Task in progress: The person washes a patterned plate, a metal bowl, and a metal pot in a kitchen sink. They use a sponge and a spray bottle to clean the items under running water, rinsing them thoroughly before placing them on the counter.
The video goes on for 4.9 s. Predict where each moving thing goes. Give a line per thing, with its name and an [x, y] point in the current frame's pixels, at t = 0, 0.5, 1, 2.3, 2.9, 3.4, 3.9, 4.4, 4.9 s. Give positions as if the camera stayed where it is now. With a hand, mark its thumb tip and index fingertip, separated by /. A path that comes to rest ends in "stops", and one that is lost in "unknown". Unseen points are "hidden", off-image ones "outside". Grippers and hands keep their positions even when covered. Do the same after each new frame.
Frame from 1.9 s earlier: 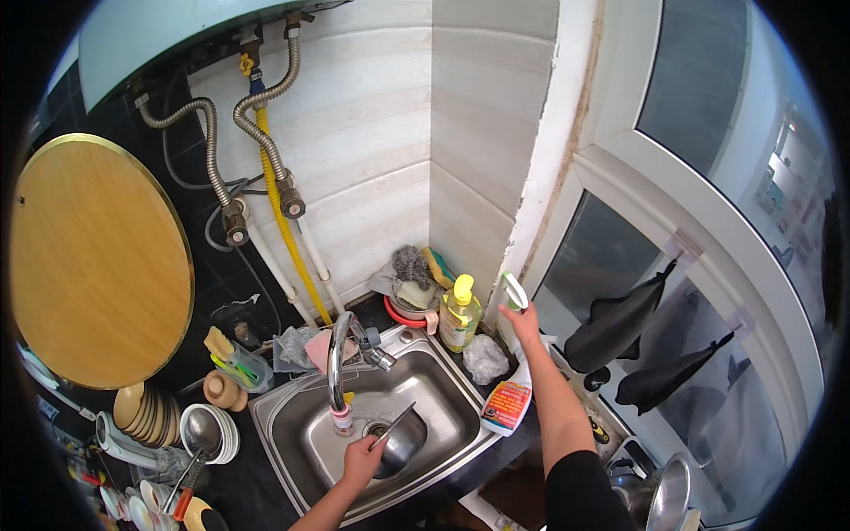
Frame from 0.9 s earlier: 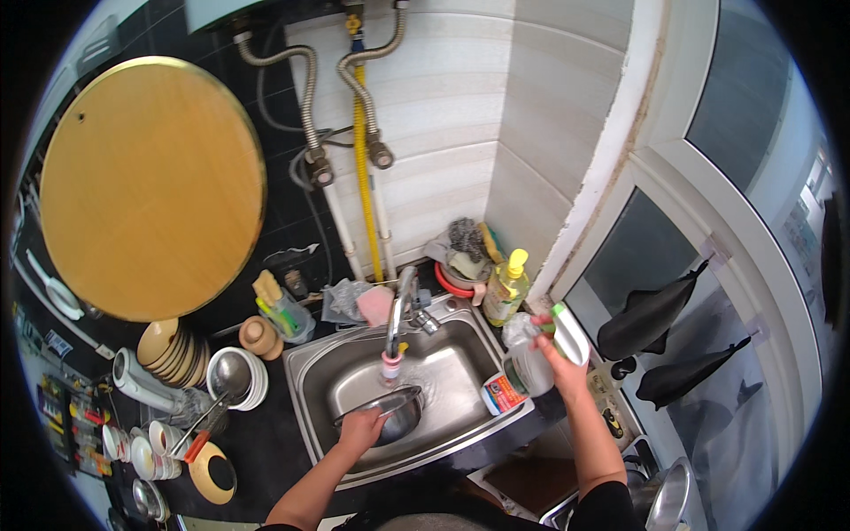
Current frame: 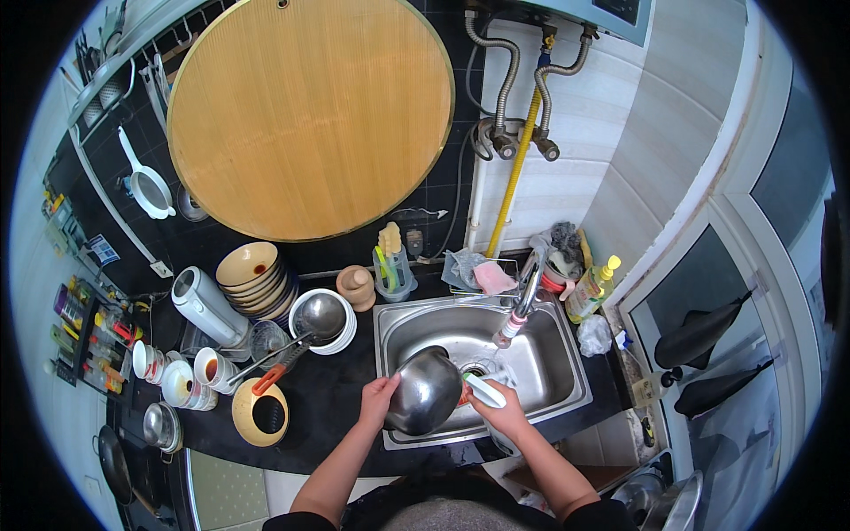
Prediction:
white spray bottle with green nozzle: [493, 408] [471, 400] [474, 394] [479, 384] [529, 386] [536, 332] [534, 325] [555, 363] [512, 394]
left hand: [397, 376]/[400, 390] [396, 373]/[405, 383] [393, 372]/[402, 383] [391, 371]/[403, 380] [371, 374]/[386, 380] [365, 378]/[381, 380] [373, 372]/[389, 374] [376, 370]/[393, 373] [371, 379]/[392, 377]
right hand: [470, 400]/[471, 387] [449, 398]/[457, 389] [454, 391]/[463, 382] [461, 383]/[472, 372] [516, 378]/[515, 365] [534, 317]/[534, 310] [532, 303]/[534, 294] [548, 348]/[551, 331] [491, 376]/[492, 369]

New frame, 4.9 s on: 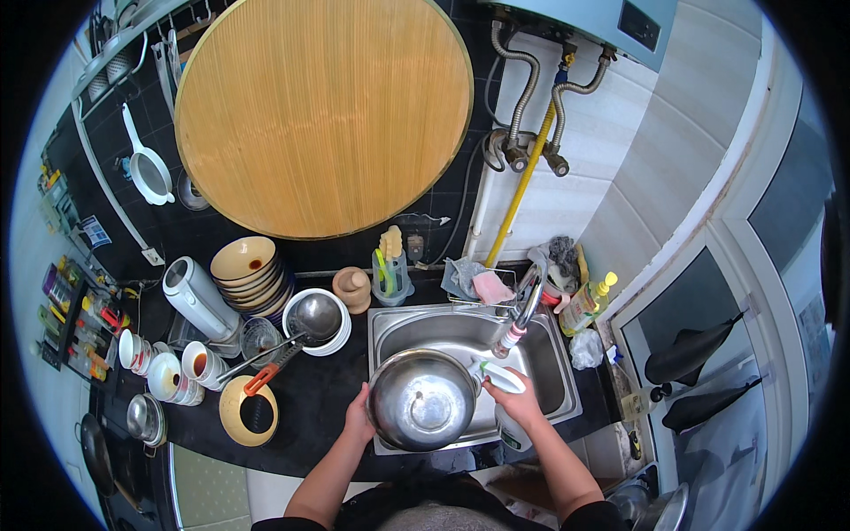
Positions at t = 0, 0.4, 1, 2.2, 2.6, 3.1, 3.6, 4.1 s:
stainless steel bowl: [421, 400] [407, 401] [407, 391] [417, 365] [417, 365] [424, 367] [426, 371] [424, 374]
white spray bottle with green nozzle: [507, 404] [490, 403] [487, 394] [488, 414] [491, 422] [470, 426] [451, 417] [439, 410]
left hand: [364, 383]/[385, 382] [351, 388]/[372, 385] [350, 381]/[373, 378] [361, 364]/[382, 358] [362, 363]/[384, 357] [368, 367]/[389, 362] [372, 371]/[393, 365] [370, 375]/[392, 367]
right hand: [487, 385]/[488, 378] [465, 383]/[469, 376] [465, 380]/[477, 369] [465, 412]/[473, 400] [459, 421]/[465, 408] [436, 424]/[444, 416] [431, 417]/[437, 407] [419, 411]/[428, 401]

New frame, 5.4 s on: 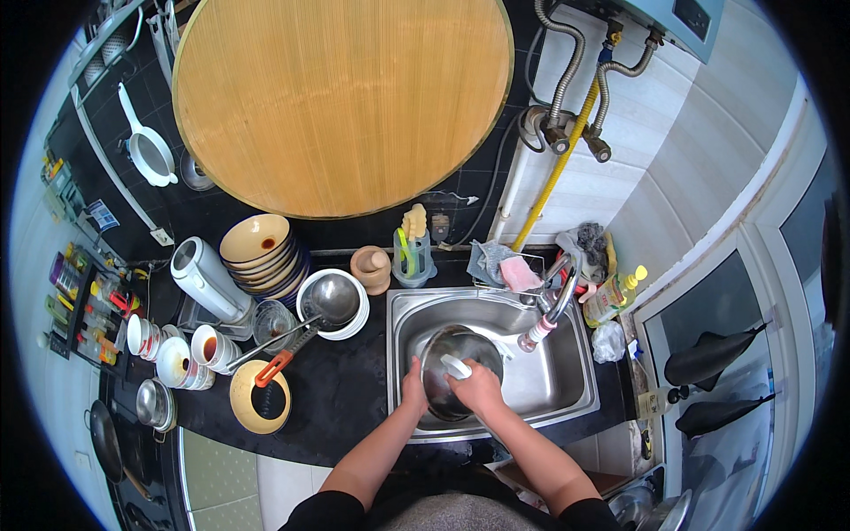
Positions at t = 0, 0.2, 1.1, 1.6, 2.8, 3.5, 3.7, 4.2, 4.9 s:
stainless steel bowl: [458, 372] [461, 373] [425, 371] hidden [411, 386] [428, 377] [433, 374] [439, 379] [441, 380]
white spray bottle with green nozzle: [466, 380] [476, 377] [657, 341] [645, 323] stops
spray bottle with orange label: hidden hidden [487, 371] [487, 371] [486, 373] [660, 366] stops
left hand: [414, 356]/[431, 360] [412, 357]/[429, 361] [372, 364]/[396, 357] unknown
right hand: [447, 377]/[461, 365] [455, 373]/[468, 363] [657, 325]/[665, 328] [645, 306]/[653, 305] [484, 372]/[495, 372] [651, 375]/[664, 374] [649, 369]/[660, 368] [628, 390]/[644, 383] [527, 289]/[531, 281]

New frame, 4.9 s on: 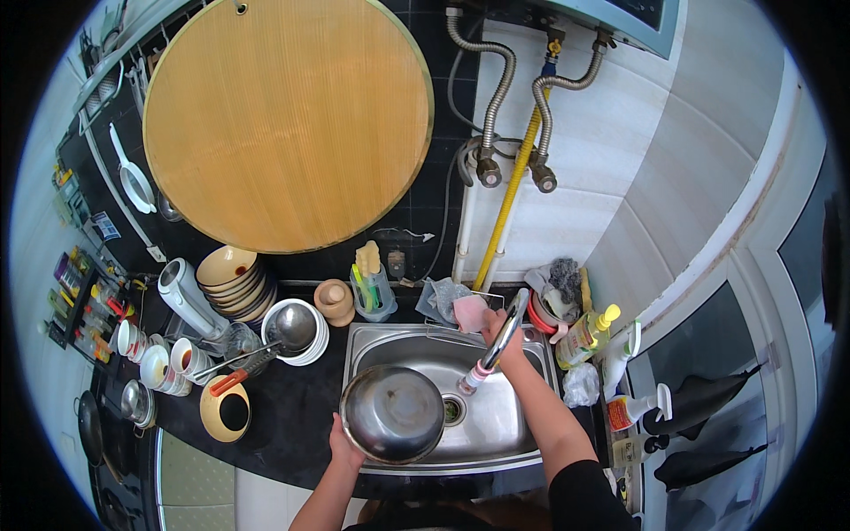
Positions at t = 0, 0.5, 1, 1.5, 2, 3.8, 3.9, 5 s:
stainless steel bowl: [392, 414] [392, 413] [390, 414] [391, 414] [390, 415] [415, 415] stops
silver mesh dishcloth: [445, 300] [445, 300] [445, 300] [445, 300] [445, 300] [440, 306] [442, 307] [451, 335]
dark steel wool scourer: hidden hidden hidden hidden hidden [474, 331] [476, 334] [469, 416]
left hand: [335, 413]/[360, 404] [334, 412]/[360, 403] [333, 412]/[360, 404] [335, 413]/[359, 403] [335, 414]/[360, 404] [374, 398]/[394, 401] [376, 398]/[396, 401] [365, 397]/[386, 406]
right hand: [487, 328]/[491, 321] [482, 311]/[488, 309] [477, 327]/[491, 329] [480, 327]/[489, 324] [483, 323]/[490, 326] [477, 332]/[486, 327] [476, 337]/[488, 331] [467, 422]/[470, 412]

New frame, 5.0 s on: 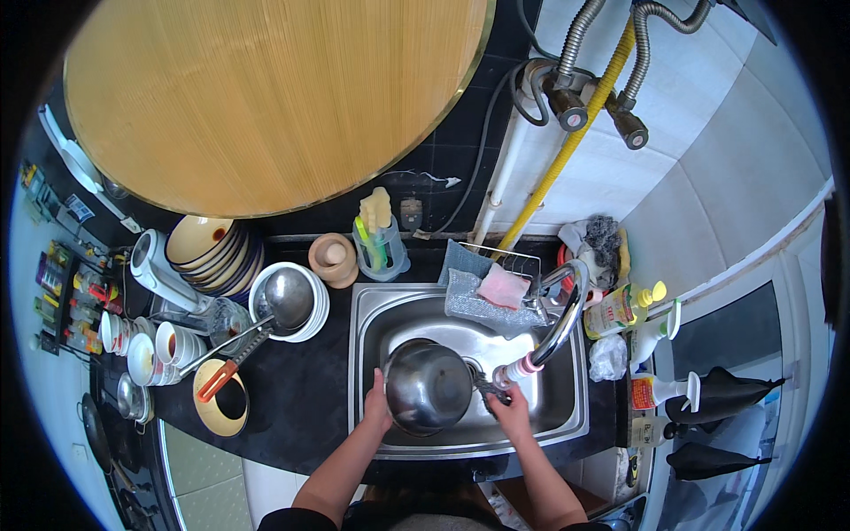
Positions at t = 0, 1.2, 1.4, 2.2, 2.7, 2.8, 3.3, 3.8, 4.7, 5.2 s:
stainless steel bowl: [426, 386] [406, 388] [404, 387] [415, 403] [415, 401] [414, 400] [416, 405] [415, 407] [422, 404] [421, 403]
left hand: [375, 370]/[398, 376] [392, 386]/[389, 369] [390, 387]/[389, 370] [375, 368]/[384, 386] [375, 370]/[380, 389] [375, 370]/[379, 390] [375, 369]/[381, 388] [376, 370]/[379, 392] [377, 371]/[382, 395] [369, 358]/[383, 382]
right hand: [490, 398]/[493, 386] [409, 367]/[406, 355] [402, 371]/[398, 358] [398, 371]/[401, 373] [414, 356]/[419, 358] [413, 360]/[416, 363] [407, 368]/[410, 372] [412, 361]/[416, 365] [428, 350]/[432, 354] [398, 363]/[402, 363]

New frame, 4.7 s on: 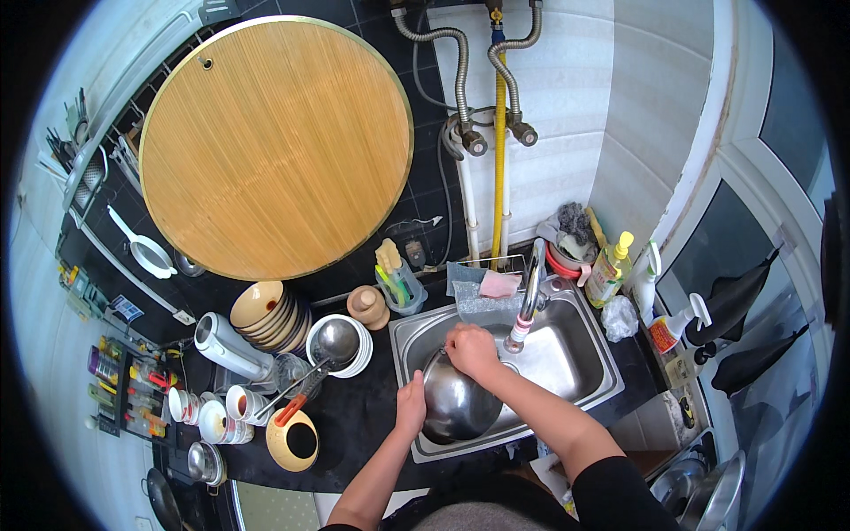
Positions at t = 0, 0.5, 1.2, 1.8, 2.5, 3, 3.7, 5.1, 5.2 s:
left hand: [417, 373]/[426, 394] [408, 364]/[425, 385] [406, 363]/[424, 385] [399, 359]/[422, 365] [399, 357]/[421, 363] [402, 355]/[422, 367] [397, 364]/[420, 382] [421, 368]/[430, 379] [418, 366]/[428, 378]
right hand: [450, 345]/[455, 347] [430, 359]/[433, 359] [423, 365]/[428, 363] [420, 373]/[422, 371] [421, 364]/[425, 363] [430, 350]/[430, 348] [446, 336]/[450, 335] [433, 351]/[436, 346] [422, 358]/[424, 352]

